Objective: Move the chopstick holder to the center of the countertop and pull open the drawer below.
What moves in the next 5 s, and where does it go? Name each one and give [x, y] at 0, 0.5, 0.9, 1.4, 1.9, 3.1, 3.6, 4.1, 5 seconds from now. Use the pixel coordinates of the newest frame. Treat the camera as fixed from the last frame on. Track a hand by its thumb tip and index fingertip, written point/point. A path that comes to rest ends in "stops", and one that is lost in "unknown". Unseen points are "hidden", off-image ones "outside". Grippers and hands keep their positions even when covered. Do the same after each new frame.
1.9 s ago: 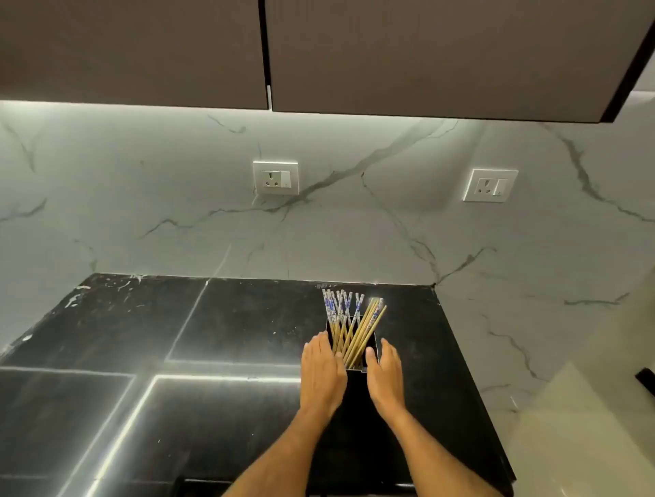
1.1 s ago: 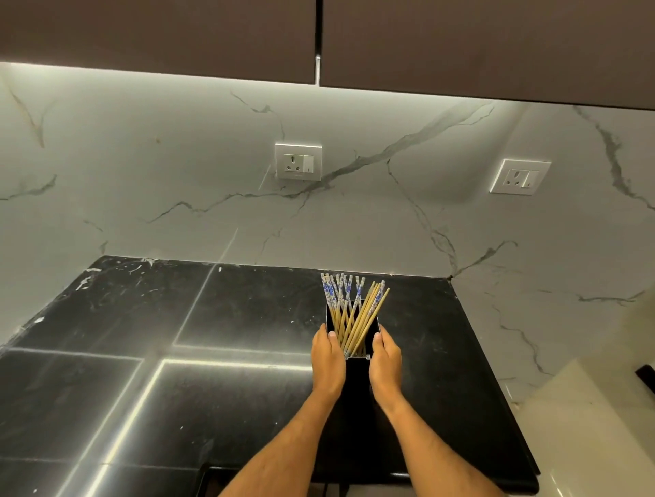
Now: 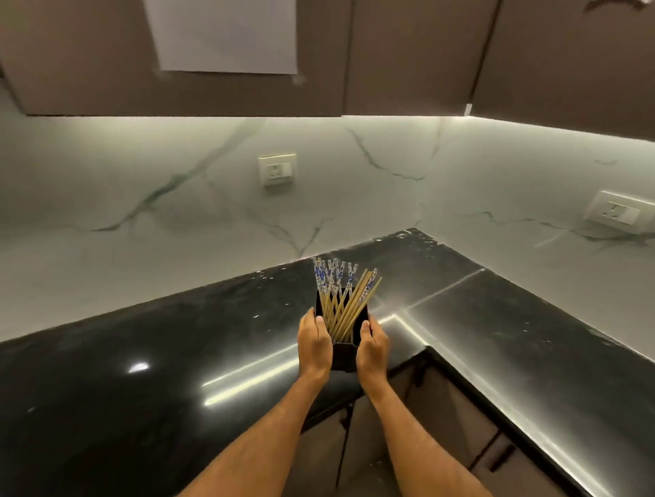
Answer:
black chopstick holder: [344, 340] [107, 419] outside outside outside stops
left hand: [316, 316]/[329, 313] [43, 398]/[64, 384] outside outside outside outside outside outside outside
right hand: [366, 322]/[354, 309] [131, 388]/[114, 379] outside outside outside outside outside outside outside

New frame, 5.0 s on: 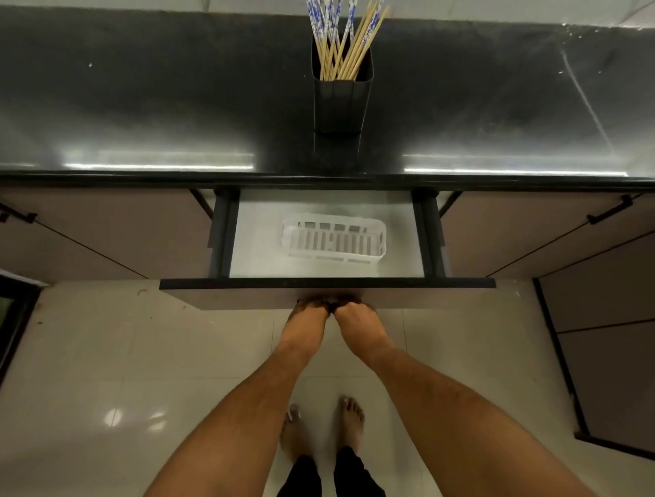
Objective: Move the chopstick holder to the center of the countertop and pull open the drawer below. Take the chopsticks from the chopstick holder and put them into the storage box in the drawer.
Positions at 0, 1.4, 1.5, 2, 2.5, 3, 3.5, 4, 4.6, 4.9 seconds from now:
white slotted storage box: [334, 239] [335, 266] [335, 266] [335, 266] [335, 266] hidden hidden hidden hidden hidden
left hand: [318, 319]/[330, 304] [337, 305]/[328, 305] [336, 284]/[332, 267] [329, 158]/[320, 114] [335, 35]/[334, 21] [317, 9]/[321, 14] [310, 22]/[315, 13] [300, 17]/[307, 11] [304, 22]/[305, 2] [309, 21]/[305, 3]
right hand: [343, 315]/[334, 304] [352, 308]/[362, 307] [351, 289]/[358, 275] [348, 170]/[363, 130] [345, 44]/[350, 27] [327, 12]/[325, 13] [319, 14]/[319, 6] [313, 11]/[314, 12] [319, 31]/[316, 21] [321, 37]/[316, 19]

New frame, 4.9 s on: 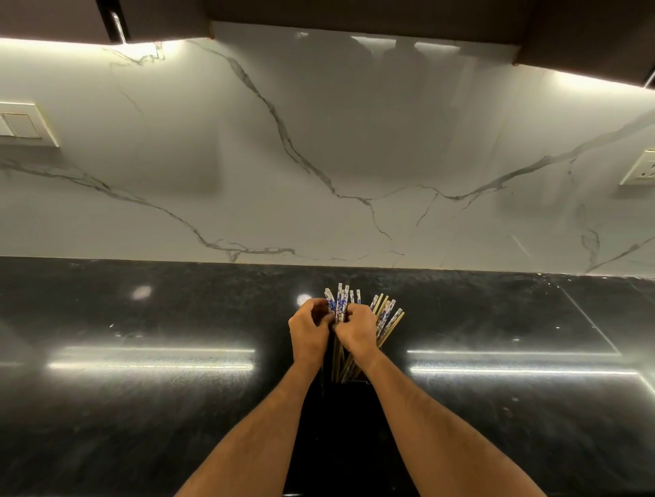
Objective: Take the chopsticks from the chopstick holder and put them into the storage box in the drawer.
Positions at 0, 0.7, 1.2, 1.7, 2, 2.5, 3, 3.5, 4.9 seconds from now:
bunch of blue-patterned wooden chopsticks: [341, 326] [347, 305] [353, 307] [349, 319] [354, 320] [358, 323] [356, 314] [368, 305] [378, 397]
left hand: [328, 317]/[326, 302] [341, 314]/[341, 304] [349, 325]/[348, 326] [342, 333]/[347, 332] [353, 340]/[353, 331] [358, 349]/[350, 324] [359, 331]/[358, 329] [378, 317]/[379, 316] [377, 411]/[379, 406]
right hand: [340, 330]/[337, 325] [346, 292]/[349, 279] [348, 292]/[353, 277] [345, 303]/[351, 288] [351, 305]/[356, 292] [354, 309]/[357, 295] [359, 291]/[362, 275] [366, 272]/[396, 203] [395, 357]/[398, 337]

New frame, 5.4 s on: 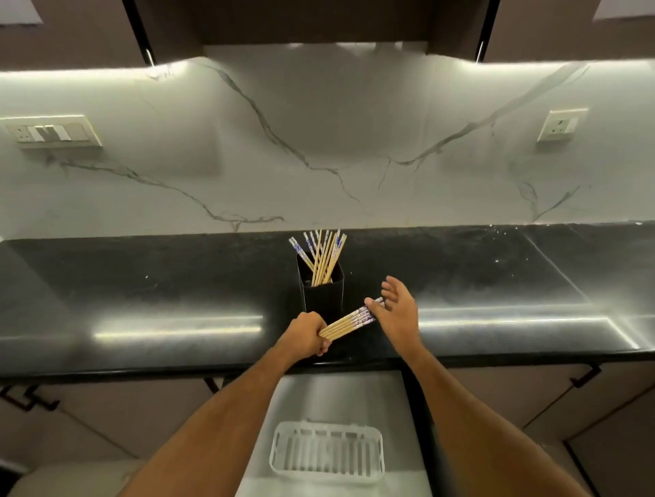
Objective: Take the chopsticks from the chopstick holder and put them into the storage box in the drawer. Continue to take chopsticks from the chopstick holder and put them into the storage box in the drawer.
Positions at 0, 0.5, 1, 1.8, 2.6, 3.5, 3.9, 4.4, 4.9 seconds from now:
bunch of blue-patterned wooden chopsticks: [343, 326] [334, 400] [325, 451] [329, 465] stops
left hand: [328, 341]/[329, 340] [314, 399]/[318, 398] [305, 451]/[312, 453] [312, 458]/[313, 458] [296, 447]/[302, 448] [272, 432]/[275, 444] [271, 445]/[275, 458] [271, 446]/[273, 458] [281, 380]/[275, 372]
right hand: [365, 304]/[385, 281] [353, 406]/[347, 404] [347, 450]/[338, 449] [350, 456]/[343, 456] [350, 455]/[348, 455] [375, 435]/[374, 454] [376, 448]/[375, 456] [376, 449]/[374, 456] [364, 383]/[377, 372]

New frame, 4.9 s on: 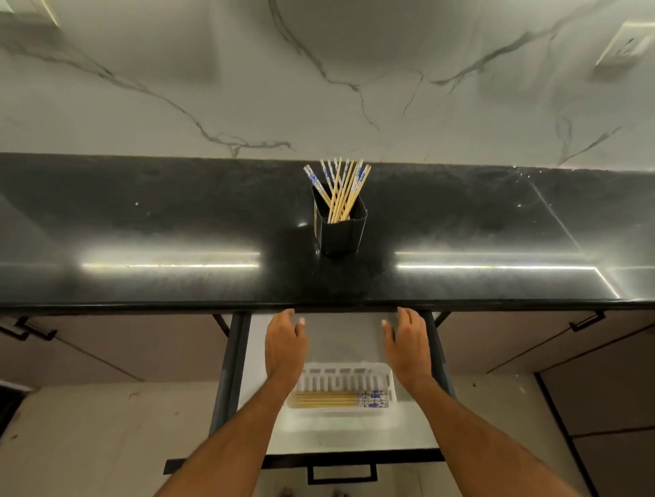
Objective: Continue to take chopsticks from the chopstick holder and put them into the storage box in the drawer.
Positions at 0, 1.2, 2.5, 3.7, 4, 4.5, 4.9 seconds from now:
bunch of blue-patterned wooden chopsticks: hidden hidden [324, 190] [339, 146] [334, 147] [311, 148] [312, 134]
single blue-patterned wooden chopstick: hidden hidden hidden hidden [359, 126] [334, 71] [322, 127]
left hand: [300, 319]/[292, 310] [315, 178]/[319, 178] [316, 175]/[320, 163] [344, 149]/[349, 152] [341, 148]/[347, 150] [317, 139]/[321, 141] [318, 128]/[326, 129]
right hand: [385, 324]/[397, 313] [334, 180]/[333, 173] [328, 185]/[324, 176] [340, 117]/[342, 110] [361, 101]/[356, 97] [367, 122]/[368, 108] [340, 165]/[338, 158]

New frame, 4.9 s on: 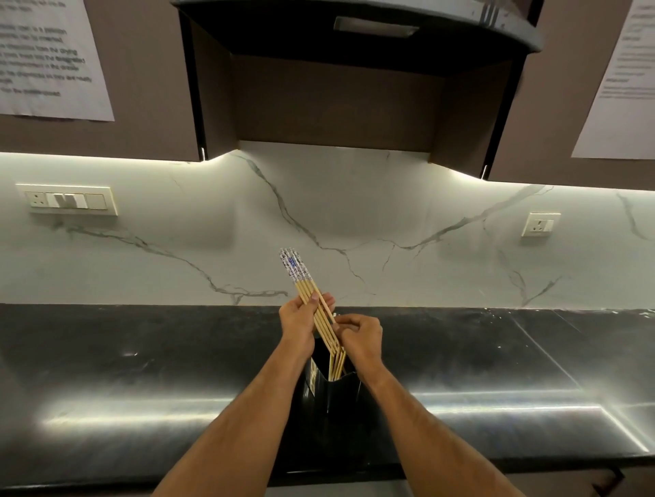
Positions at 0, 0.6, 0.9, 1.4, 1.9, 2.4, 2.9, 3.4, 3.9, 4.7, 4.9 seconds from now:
bunch of blue-patterned wooden chopsticks: [311, 301] [318, 310] [338, 330] [344, 334] [344, 350] [334, 406] [336, 464] outside outside stops
left hand: [316, 297]/[322, 297] [322, 310]/[327, 306] [344, 326]/[351, 325] [350, 334]/[359, 333] [351, 351]/[358, 350] [341, 407]/[346, 409] [327, 474]/[329, 474] outside outside outside outside
right hand: [335, 326]/[333, 321] [344, 305]/[355, 282] [339, 297]/[351, 256] [346, 299]/[352, 271] [351, 313]/[358, 287] [351, 367]/[367, 335] [345, 468]/[343, 462] outside outside outside outside

